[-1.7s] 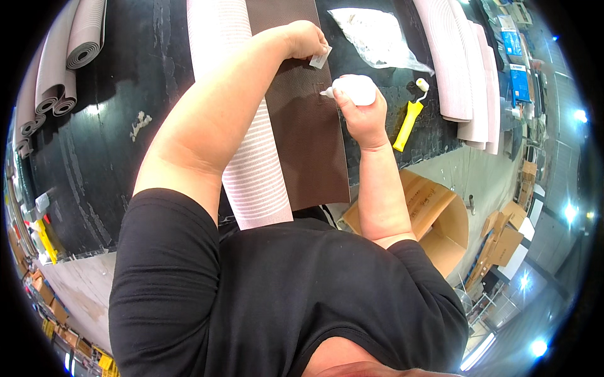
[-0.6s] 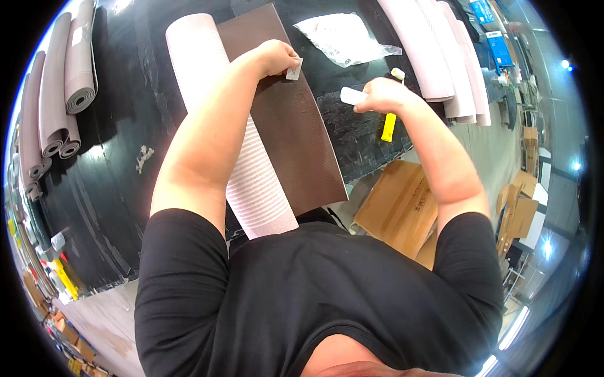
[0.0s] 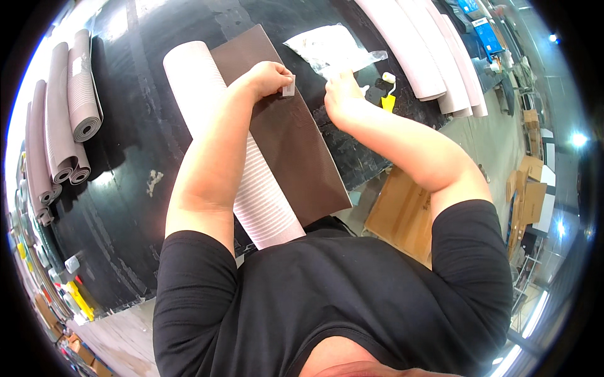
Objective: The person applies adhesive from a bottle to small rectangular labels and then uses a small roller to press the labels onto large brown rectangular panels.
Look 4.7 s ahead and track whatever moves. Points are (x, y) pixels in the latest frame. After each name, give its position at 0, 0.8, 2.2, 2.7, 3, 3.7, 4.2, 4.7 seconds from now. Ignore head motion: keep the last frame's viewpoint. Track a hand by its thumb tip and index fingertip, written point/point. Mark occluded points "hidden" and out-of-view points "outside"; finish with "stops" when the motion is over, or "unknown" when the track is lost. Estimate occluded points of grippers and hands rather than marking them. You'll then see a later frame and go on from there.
white glue bottle: (334, 75) (353, 98) stops
small white label: (289, 87) (287, 116) (288, 120) (287, 120) (286, 120) (288, 119) (296, 116) (298, 117)
left hand: (293, 81)/(291, 82) (291, 112)/(289, 111) (285, 114)/(284, 115) (284, 114)/(282, 113) (285, 116)/(279, 111) (274, 118)/(270, 99) (278, 105)/(271, 85) (273, 88)/(285, 76)
right hand: (343, 106)/(342, 98) (310, 149)/(311, 148) (304, 145)/(299, 129) (302, 146)/(298, 131) (302, 146)/(298, 132) (300, 147)/(297, 131) (310, 146)/(307, 131) (380, 124)/(392, 119)

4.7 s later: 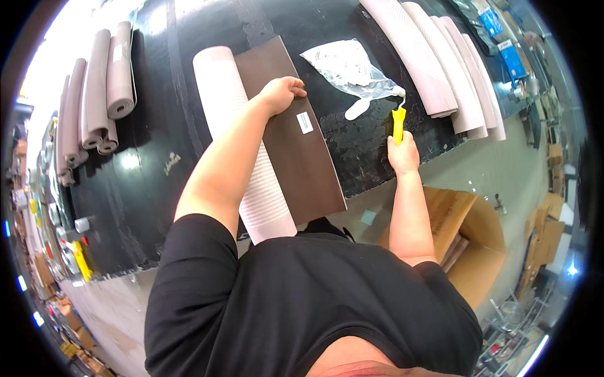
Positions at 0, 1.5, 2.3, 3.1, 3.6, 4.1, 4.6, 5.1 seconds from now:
yellow-handled roller: (398, 123) (324, 143) (317, 134) (323, 138) (320, 147) (329, 158) (321, 143) (321, 142)
right hand: (388, 138)/(401, 135) (330, 164)/(330, 143) (325, 157)/(324, 135) (330, 160)/(329, 140) (328, 173)/(327, 149) (334, 184)/(335, 160) (327, 165)/(328, 142) (329, 168)/(329, 145)

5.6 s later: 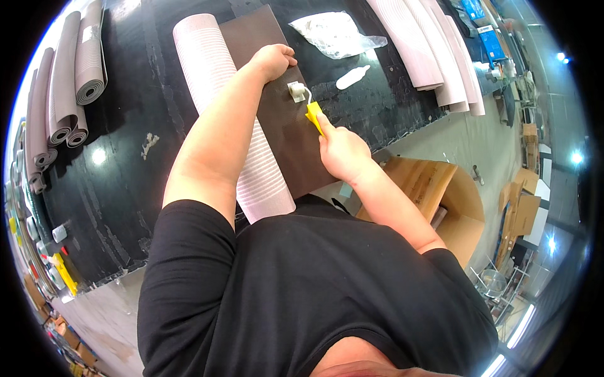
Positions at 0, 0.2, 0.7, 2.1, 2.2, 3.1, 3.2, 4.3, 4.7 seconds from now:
yellow-handled roller: (314, 115) (311, 109) (330, 145) (402, 102) stops
small white label: (296, 92) (296, 92) (296, 92) (203, 1) (191, 3) hidden hidden hidden outside
rolled pink and brown mat: (261, 111) (261, 111) (261, 111) (169, 31) (159, 31) (144, 32) stops
rolled pink and brown mat: (411, 38) (411, 38) (411, 38) (411, 38) (411, 38) (397, 28) (400, 26) (290, 18) (272, 67)
left hand: (283, 61)/(292, 54) (281, 60)/(290, 54) (282, 61)/(289, 50) (171, 43)/(140, 36) (164, 41)/(135, 34) (407, 24)/(387, 18) (417, 33)/(395, 30) (288, 31)/(290, 32) (251, 89)/(284, 84)
right hand: (323, 141)/(321, 118) (319, 131)/(316, 111) (339, 167)/(337, 140) (391, 117)/(404, 110) (390, 116)/(403, 109) (426, 83)/(413, 83) (424, 80)/(414, 82) (356, 135)/(418, 79) (310, 177)/(323, 122)

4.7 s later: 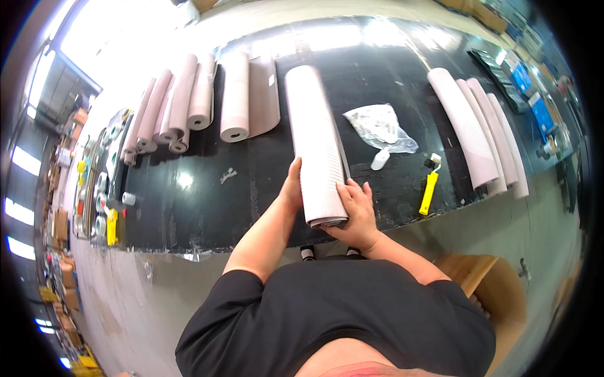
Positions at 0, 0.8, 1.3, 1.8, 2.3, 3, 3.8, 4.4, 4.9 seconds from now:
rolled pink and brown mat: (316, 143) (307, 155) (302, 158) (299, 172) (300, 169) (298, 162) stops
small white label: hidden hidden hidden hidden hidden hidden (424, 123) (362, 154) (339, 171)
clear plastic bag of labels: (379, 127) (379, 127) (379, 127) (379, 127) (372, 124) (375, 123) (400, 122) stops
left hand: (300, 156)/(327, 158) (321, 173)/(295, 145) (313, 183)/(291, 145) (299, 181)/(296, 151) (335, 169)/(343, 158) (348, 138)/(354, 130) (372, 127)/(377, 115) (361, 157)/(362, 144) (339, 177)/(337, 166)
right hand: (325, 226)/(338, 184) (337, 201)/(348, 175) (348, 202)/(347, 185) (368, 197)/(367, 194) (389, 140)/(389, 138) (389, 142)/(390, 133) (423, 129)/(422, 128) (361, 158)/(365, 163) (339, 170)/(343, 171)

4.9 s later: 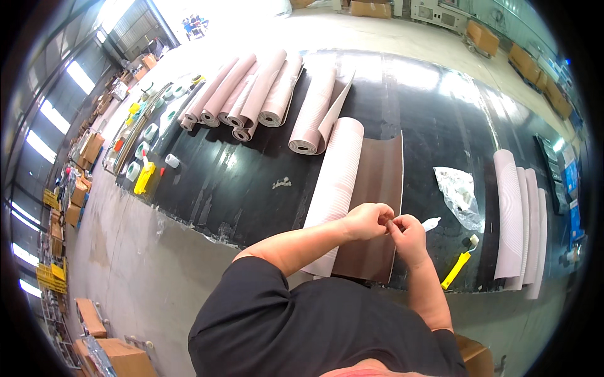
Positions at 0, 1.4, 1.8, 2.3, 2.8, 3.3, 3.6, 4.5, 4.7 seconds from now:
white glue bottle: (429, 224) (427, 224) (432, 210) (433, 209) (393, 237) (410, 229) (404, 235) (416, 223) (420, 225)
small white label: (390, 224) (385, 223) (391, 216) (386, 218) (394, 206) (395, 207) (392, 207) (401, 192) (399, 192)
left hand: (389, 230)/(390, 218) (383, 222)/(384, 222) (390, 217)/(390, 215) (386, 217)/(389, 214) (393, 207)/(395, 207) (394, 207)/(396, 206) (391, 208)/(394, 207) (400, 190)/(399, 192) (398, 192)/(398, 193)
right hand: (391, 224)/(393, 225) (422, 234)/(437, 221) (420, 222)/(440, 214) (428, 215)/(439, 214) (401, 236)/(388, 225) (412, 233)/(401, 225) (408, 238)/(399, 227) (415, 223)/(415, 217) (420, 222)/(421, 215)

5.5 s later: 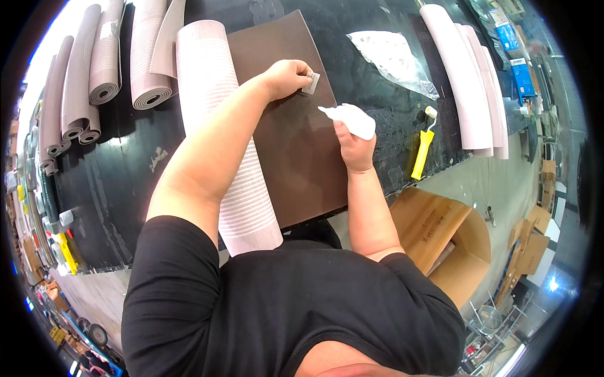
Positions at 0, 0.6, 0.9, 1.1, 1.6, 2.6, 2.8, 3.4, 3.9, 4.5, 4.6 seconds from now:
white glue bottle: (353, 120) (343, 103) (342, 102) (341, 103) (344, 107) (341, 101) (345, 101) (350, 102) (351, 107) (355, 115) (357, 115)
small white label: (311, 83) (304, 65) stops
left hand: (310, 82)/(311, 82) (304, 62)/(306, 66) stops
right hand: (339, 120)/(343, 109) (327, 104)/(328, 99) (326, 102)/(328, 97) (325, 103)/(327, 98) (328, 107)/(330, 103) (325, 101)/(327, 96) (329, 100)/(330, 97) (337, 98)/(335, 97) (335, 103)/(335, 102) (340, 110)/(338, 109) (341, 110)/(340, 110)

